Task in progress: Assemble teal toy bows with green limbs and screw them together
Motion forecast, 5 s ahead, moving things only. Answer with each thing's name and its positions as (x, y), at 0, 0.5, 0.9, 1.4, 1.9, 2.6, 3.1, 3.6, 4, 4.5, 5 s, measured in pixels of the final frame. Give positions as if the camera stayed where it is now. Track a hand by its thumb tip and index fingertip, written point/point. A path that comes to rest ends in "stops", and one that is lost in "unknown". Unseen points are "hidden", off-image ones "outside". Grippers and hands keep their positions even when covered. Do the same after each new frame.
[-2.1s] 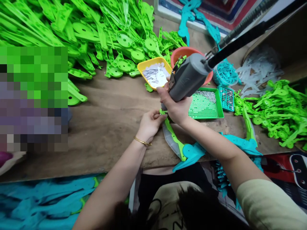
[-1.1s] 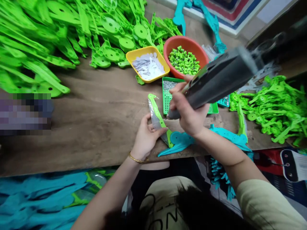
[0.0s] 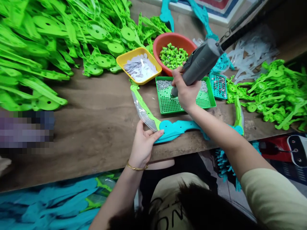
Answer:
grey electric screwdriver: (199, 65) (225, 69) (208, 101) (212, 66) (203, 69) (202, 114) (207, 68) (203, 70) (202, 70) (208, 72) (213, 75)
teal toy bow with green limbs: (204, 130) (204, 127) (205, 128) (204, 129) (203, 129) (201, 133) (204, 127) (202, 128) (205, 128) (203, 137) (202, 134)
left hand: (166, 131)/(151, 117) (166, 130)/(152, 119) (166, 130)/(153, 118) (165, 130)/(151, 119) (165, 130)/(152, 119) (160, 127)/(152, 118) (159, 127)/(150, 119) (157, 140)/(155, 136) (156, 138)/(153, 137) (156, 141)/(147, 135) (155, 144)/(150, 136)
right hand: (172, 68)/(173, 70) (180, 82)/(178, 81) (162, 118)/(165, 112) (184, 68)/(185, 71) (180, 69)/(184, 65) (154, 133)/(156, 116) (181, 70)/(181, 62) (174, 72)/(174, 70) (178, 69)/(176, 65) unknown

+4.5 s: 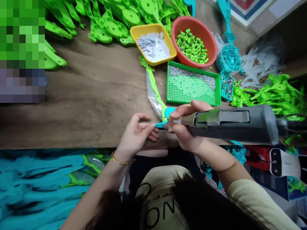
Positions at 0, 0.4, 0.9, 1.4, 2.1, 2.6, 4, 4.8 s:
grey electric screwdriver: (227, 66) (232, 69) (239, 73) (232, 77) (254, 100) (226, 110) (237, 109) (240, 72)
teal toy bow with green limbs: (206, 131) (205, 128) (209, 125) (208, 125) (200, 126) (199, 126) (197, 123) (191, 119)
left hand: (158, 126)/(149, 119) (157, 129)/(151, 121) (184, 130)/(183, 114) (183, 127)/(180, 113) (182, 125)/(176, 112) (180, 124)/(177, 111) (184, 120)/(181, 116) (194, 135)/(187, 111)

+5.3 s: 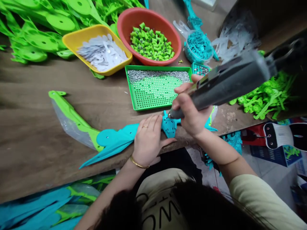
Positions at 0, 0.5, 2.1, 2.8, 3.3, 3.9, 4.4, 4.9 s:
grey electric screwdriver: (222, 83) hidden (239, 102) (217, 62) (215, 60) (211, 58) (214, 59) (232, 106)
teal toy bow with green limbs: (169, 125) (169, 127) (164, 128) (159, 132) (160, 132) stops
left hand: (175, 139)/(163, 115) (176, 139)/(163, 116) (170, 140)/(156, 119) (171, 127)/(162, 120) (172, 127)/(164, 119) stops

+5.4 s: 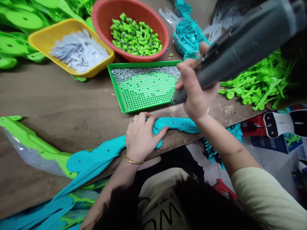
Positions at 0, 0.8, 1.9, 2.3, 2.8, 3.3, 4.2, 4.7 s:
grey electric screwdriver: (237, 46) (246, 49) (210, 44) (195, 54) (218, 78) (240, 101) (201, 50) (268, 101)
teal toy bow with green limbs: (153, 132) (154, 131) (140, 127) (139, 127) (142, 126) (141, 126) (140, 127) (143, 126)
left hand: (165, 126)/(157, 119) (166, 126)/(157, 118) (178, 129)/(174, 113) (178, 130)/(172, 112) (190, 130)/(183, 111) (186, 127)/(183, 111) stops
right hand: (177, 70)/(175, 70) (191, 65)/(194, 61) (175, 48)/(176, 51) (166, 57)/(167, 59) unknown

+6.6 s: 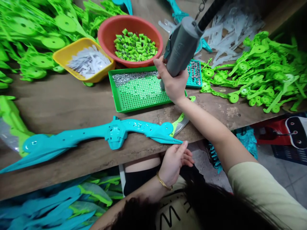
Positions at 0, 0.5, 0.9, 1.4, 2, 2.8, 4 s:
grey electric screwdriver: (180, 50) (217, 46) (221, 117) (201, 111) (176, 54) hidden (191, 53)
left hand: (189, 141)/(189, 145) (190, 138)/(191, 146) (191, 141)/(191, 152) (189, 138)/(194, 150) (178, 132)/(176, 123) stops
right hand: (152, 60)/(157, 59) (174, 59)/(174, 61) (177, 132)/(174, 120) (172, 122)/(179, 95) (151, 65)/(154, 71) unknown

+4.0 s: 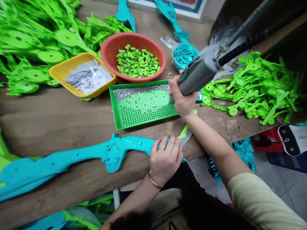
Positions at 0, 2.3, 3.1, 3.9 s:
grey electric screwdriver: (198, 75) (289, 90) stops
teal toy bow with green limbs: (114, 153) hidden hidden (153, 175)
right hand: (166, 81)/(168, 75) (257, 190)/(257, 160) (249, 205)/(246, 169) (205, 158)/(200, 138)

